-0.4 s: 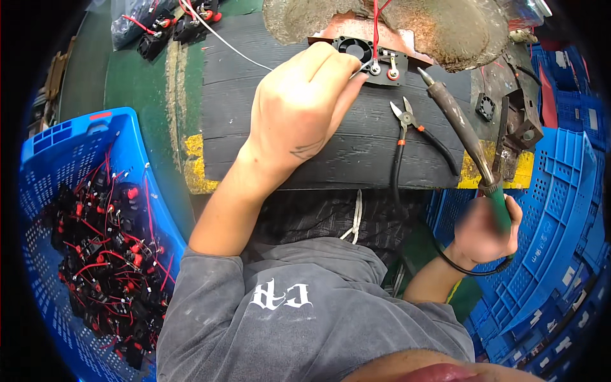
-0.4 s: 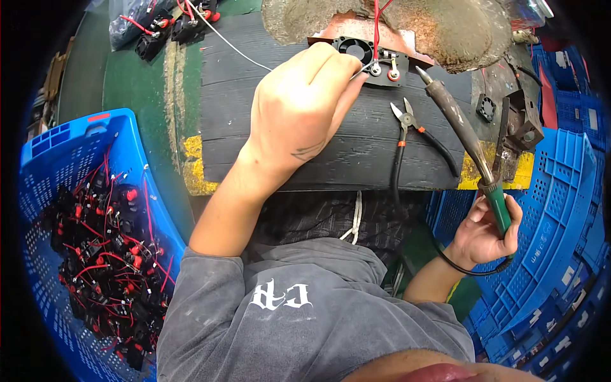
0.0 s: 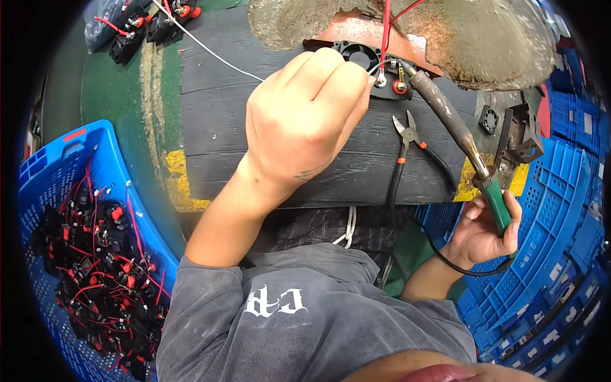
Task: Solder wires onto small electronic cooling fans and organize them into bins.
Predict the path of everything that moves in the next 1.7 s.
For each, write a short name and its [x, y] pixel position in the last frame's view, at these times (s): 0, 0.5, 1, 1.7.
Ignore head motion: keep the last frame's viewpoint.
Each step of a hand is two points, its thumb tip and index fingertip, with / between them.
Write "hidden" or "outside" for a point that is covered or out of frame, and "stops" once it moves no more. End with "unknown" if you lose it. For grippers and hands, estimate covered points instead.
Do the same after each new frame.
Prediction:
right hand: [517, 230]/[505, 189] [521, 224]/[505, 184] [525, 224]/[510, 183] [530, 225]/[513, 184]

